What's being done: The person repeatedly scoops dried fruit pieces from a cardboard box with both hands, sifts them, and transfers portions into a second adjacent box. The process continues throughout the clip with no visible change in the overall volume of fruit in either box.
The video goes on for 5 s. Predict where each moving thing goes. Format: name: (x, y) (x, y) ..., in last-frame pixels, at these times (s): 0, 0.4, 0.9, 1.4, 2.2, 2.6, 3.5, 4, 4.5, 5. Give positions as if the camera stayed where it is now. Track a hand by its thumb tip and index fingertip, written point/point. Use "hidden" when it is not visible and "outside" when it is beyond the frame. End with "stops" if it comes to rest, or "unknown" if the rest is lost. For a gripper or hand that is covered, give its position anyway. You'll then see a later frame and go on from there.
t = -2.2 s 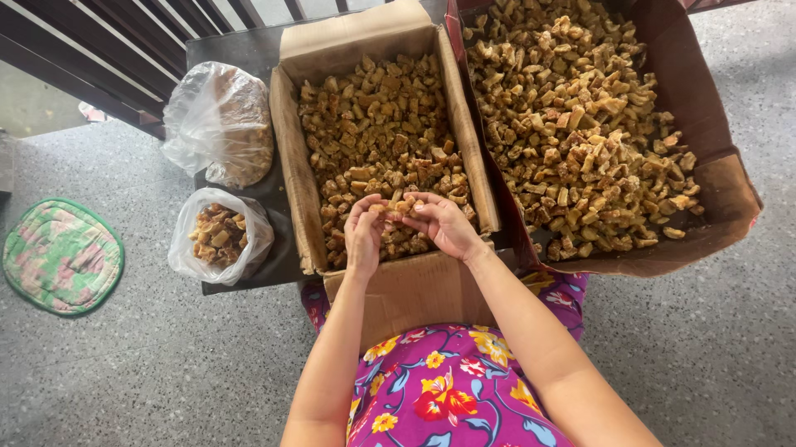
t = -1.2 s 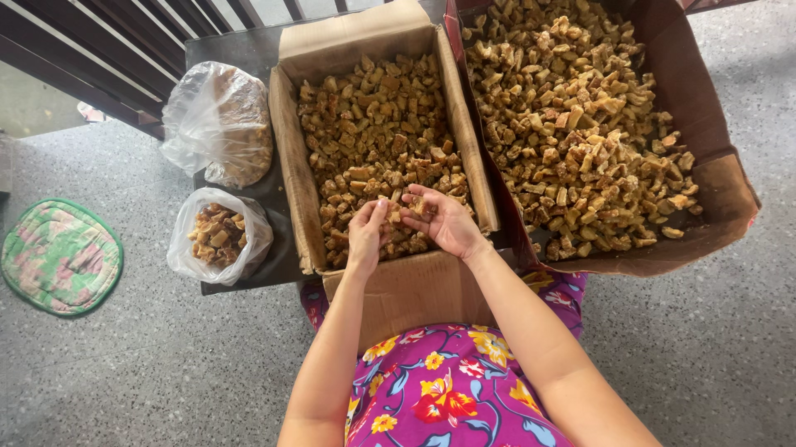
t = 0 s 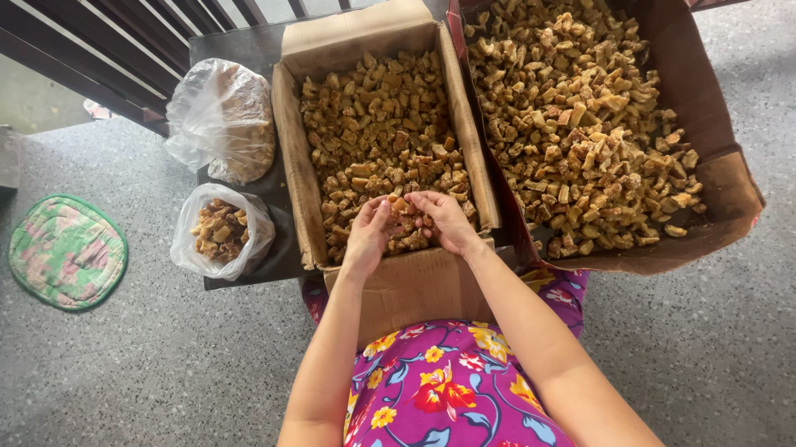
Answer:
left hand: (383, 202)/(390, 196) (402, 216)/(395, 196) (380, 205)/(388, 201) (391, 211)/(398, 204) (382, 206)/(390, 206) (388, 208)/(396, 217) (392, 212)/(396, 211) (391, 214)/(398, 210) (407, 217)/(393, 202) (411, 203)/(403, 192)
right hand: (416, 194)/(407, 199) (409, 203)/(406, 205) (427, 198)/(422, 199) (410, 203)/(404, 201) (423, 199)/(421, 201) (408, 211)/(400, 212) (407, 214)/(400, 206) (406, 216)/(398, 215) (414, 205)/(406, 207) (421, 198)/(414, 206)

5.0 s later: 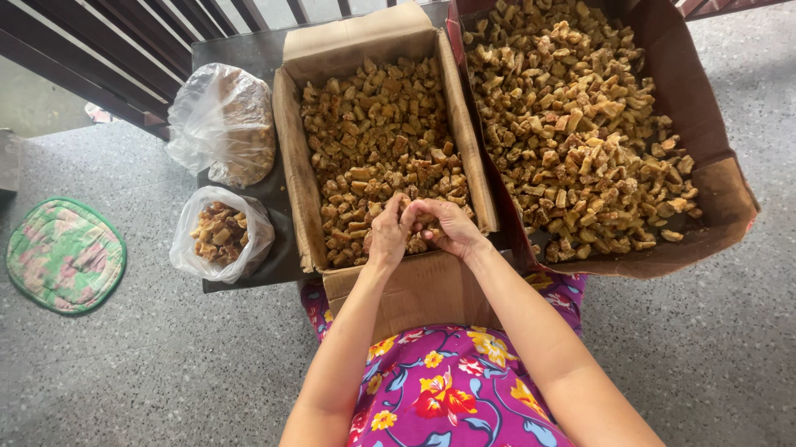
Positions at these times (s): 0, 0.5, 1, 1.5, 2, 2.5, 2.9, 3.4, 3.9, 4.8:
handful of dried fruit pieces: (423, 223) (435, 213) (446, 214) (450, 205) (445, 205) (458, 200) (445, 209) (423, 217) (441, 205) (441, 204)
left hand: (412, 206)/(403, 195) (409, 190)/(417, 188) (382, 177)/(410, 175) (398, 225)/(402, 207) (404, 206)/(404, 194) (419, 231)/(426, 213) (374, 199)/(389, 197) (384, 190)/(410, 197) (384, 211)/(389, 193) (376, 192)/(393, 202)
right hand: (421, 201)/(414, 209) (457, 177)/(430, 183) (474, 177)/(435, 185) (476, 174)/(444, 180) (471, 173)/(439, 179) (478, 171)/(453, 171) (455, 178)/(438, 183) (431, 193)/(416, 196) (456, 181)/(435, 182) (456, 178)/(434, 181)

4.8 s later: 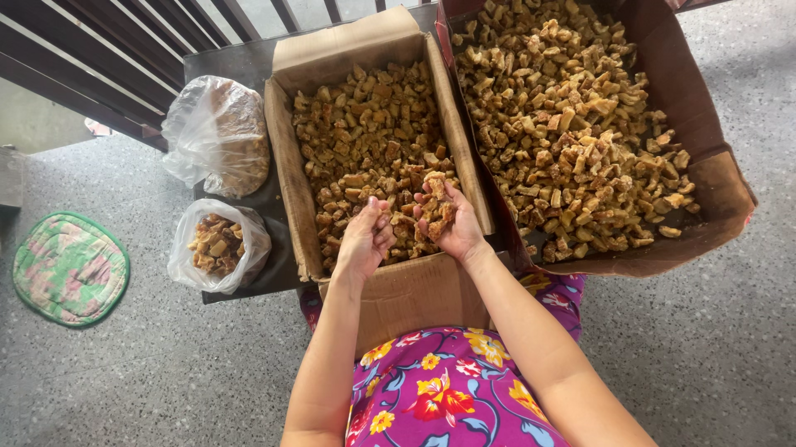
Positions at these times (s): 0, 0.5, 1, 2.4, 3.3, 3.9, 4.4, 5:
handful of dried fruit pieces: hidden hidden hidden (393, 210) (399, 219) (411, 219) (433, 218) (413, 231)
left hand: (370, 198)/(387, 208) (433, 207)/(435, 192) (397, 188)/(394, 176) (383, 212)/(381, 198) (389, 212)/(391, 205) (382, 207)/(392, 202) (346, 222)/(343, 208) (377, 227)/(377, 200)
right hand: (449, 182)/(427, 185) (449, 185)/(428, 188) (442, 192)/(422, 196) (405, 210)/(398, 201) (409, 207)/(402, 209) (431, 185)/(404, 197) (435, 186)/(424, 195) (419, 194)/(399, 205)

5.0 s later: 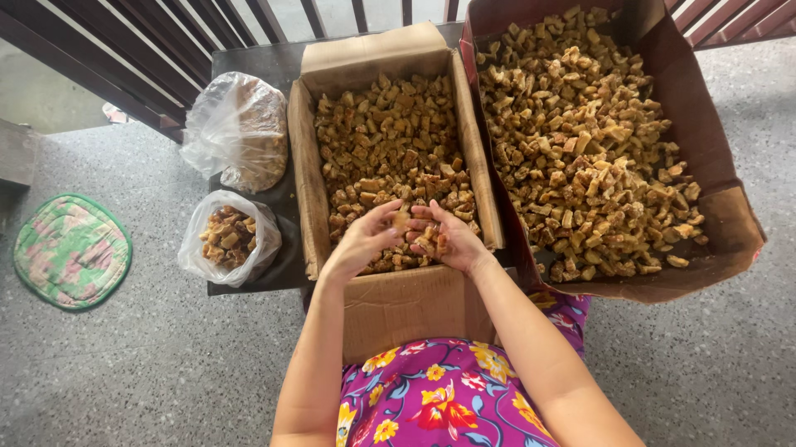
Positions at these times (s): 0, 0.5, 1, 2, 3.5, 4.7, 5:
handful of dried fruit pieces: (429, 237) (451, 227) (438, 232) (429, 231) (445, 220) stops
left hand: (395, 231)/(396, 204) (395, 216)/(402, 203) (392, 205)/(402, 203) (416, 223)/(416, 204) (446, 221)/(462, 192) (420, 192)/(426, 190) (398, 230)/(404, 218)
right hand: (439, 202)/(417, 211) (462, 195)/(447, 200) (446, 199)/(426, 203) (434, 210)/(424, 204) (471, 192)/(435, 195) (464, 198)/(440, 187) (472, 194)/(449, 190)

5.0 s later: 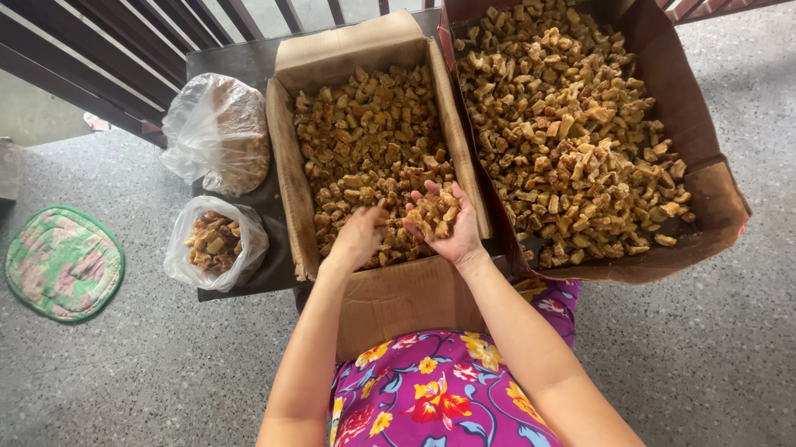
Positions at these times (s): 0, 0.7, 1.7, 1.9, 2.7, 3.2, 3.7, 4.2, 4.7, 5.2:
handful of dried fruit pieces: (434, 214) (564, 141) hidden hidden hidden hidden hidden hidden hidden hidden
handful of dried fruit pieces: hidden hidden (414, 213) (419, 218) (421, 220) (412, 222) (411, 224) (408, 223) (434, 209) (422, 212)
left hand: (382, 227)/(388, 215) (370, 218)/(375, 209) (402, 214)/(413, 187) (330, 183)/(328, 160) (347, 216)/(346, 203) (380, 197)/(388, 178) (386, 189)/(400, 186) (376, 191)/(388, 182) (349, 200)/(346, 185) (346, 233)/(347, 220)
right hand: (454, 187)/(430, 184) (581, 105)/(571, 117) (431, 184)/(408, 193) (427, 186)/(408, 195) (424, 190)/(407, 191) (422, 188)/(394, 189) (427, 189)/(397, 188) (428, 190)/(396, 187) (457, 184)/(428, 185) (442, 188)/(418, 183)

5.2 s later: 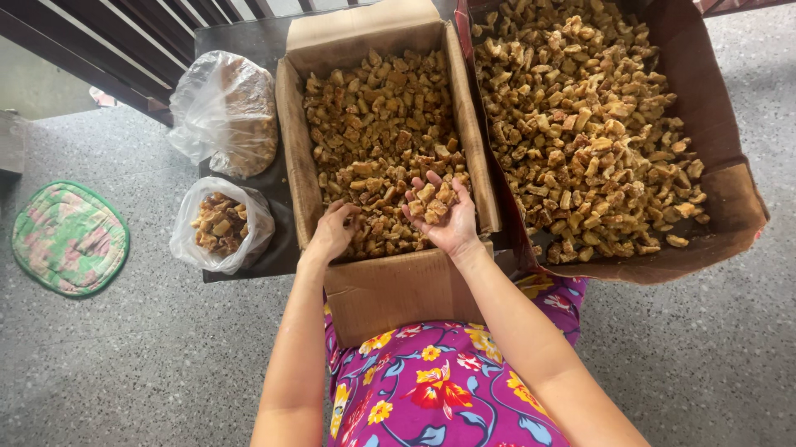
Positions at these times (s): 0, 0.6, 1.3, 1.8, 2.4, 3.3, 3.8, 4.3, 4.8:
handful of dried fruit pieces: (433, 202) (425, 208) (442, 207) (616, 75) hidden hidden hidden hidden hidden
left hand: (354, 221)/(355, 208) (370, 191)/(382, 197) (368, 223)/(366, 211) (366, 219)/(364, 207) (352, 220)/(341, 201) (360, 219)/(354, 201) (385, 220)/(383, 198) (384, 228)/(385, 211) (381, 194)/(385, 188)
right hand: (454, 178)/(429, 173) (451, 182)/(420, 179) (456, 179)/(443, 179) (682, 38)/(621, 63) (424, 172)/(430, 143) (440, 162)/(433, 146) (421, 224)/(422, 195) (409, 213)/(408, 205) (445, 174)/(416, 175)

